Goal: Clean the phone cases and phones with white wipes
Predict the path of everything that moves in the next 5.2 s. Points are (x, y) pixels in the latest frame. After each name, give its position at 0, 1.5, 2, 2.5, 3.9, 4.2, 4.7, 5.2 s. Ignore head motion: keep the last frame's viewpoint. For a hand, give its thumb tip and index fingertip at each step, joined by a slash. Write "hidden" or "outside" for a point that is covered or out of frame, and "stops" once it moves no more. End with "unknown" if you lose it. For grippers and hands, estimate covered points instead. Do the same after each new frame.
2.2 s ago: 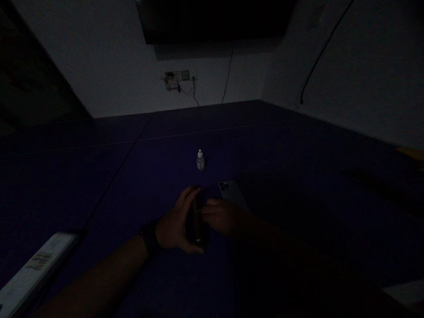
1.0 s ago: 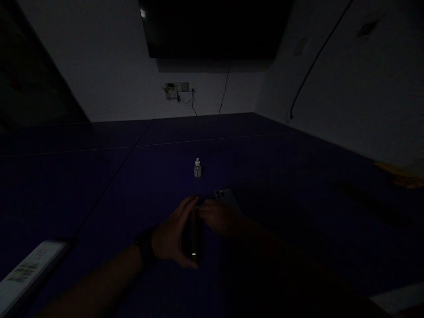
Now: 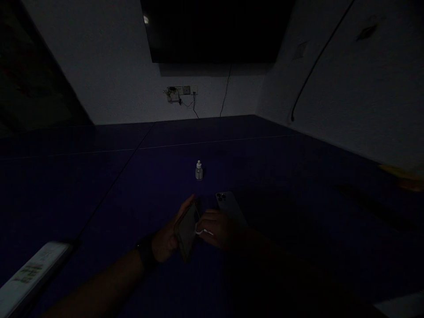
patterned phone case: (188, 230) (188, 217) (188, 216) (187, 218) (188, 219) (188, 219) (187, 220) (193, 221)
white wipe: (203, 231) hidden hidden hidden (199, 223) (198, 222) (200, 234) hidden
left hand: (181, 245)/(191, 198) (192, 246)/(192, 201) (193, 244)/(193, 203) (194, 243)/(193, 202) (191, 247)/(194, 204) (191, 246)/(194, 204) (193, 246)/(199, 222) (201, 251)/(197, 205)
right hand: (198, 233)/(196, 236) (201, 227)/(202, 232) (201, 226)/(202, 231) (201, 227)/(202, 232) (201, 238)/(202, 243) (201, 234)/(204, 240) (199, 246)/(199, 250) (201, 243)/(205, 248)

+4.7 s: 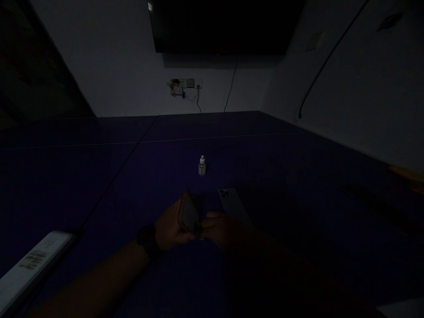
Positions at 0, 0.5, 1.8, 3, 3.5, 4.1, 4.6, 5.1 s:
patterned phone case: (189, 215) (195, 216) (203, 227) (194, 213) stops
white wipe: (201, 229) hidden (223, 198) (214, 203) (208, 204) (207, 207) (209, 203) (207, 203)
left hand: (196, 241)/(202, 217) (203, 245)/(200, 200) (194, 241)/(205, 210) (178, 231)/(180, 198) (179, 230)/(180, 203) (179, 230)/(180, 203) (180, 231)/(178, 204) (179, 231)/(181, 200)
right hand: (201, 241)/(201, 245) (203, 238)/(206, 243) (223, 197)/(219, 198) (226, 210)/(212, 209) (220, 211)/(209, 214) (217, 212)/(206, 216) (219, 209)/(206, 209) (219, 209)/(208, 209)

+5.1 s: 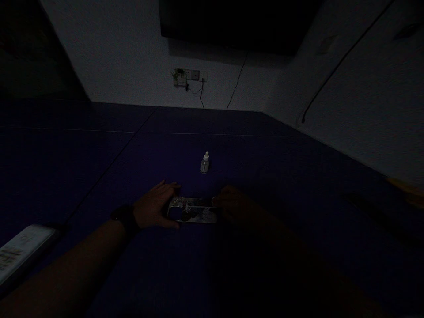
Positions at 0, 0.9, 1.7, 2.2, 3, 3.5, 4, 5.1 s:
right hand: (220, 210)/(209, 209) (218, 211)/(205, 208) (220, 209)/(206, 206) (219, 211)/(206, 209) (215, 210)/(202, 210) (218, 207)/(205, 207) (215, 208)/(202, 208) (211, 210)/(200, 211)

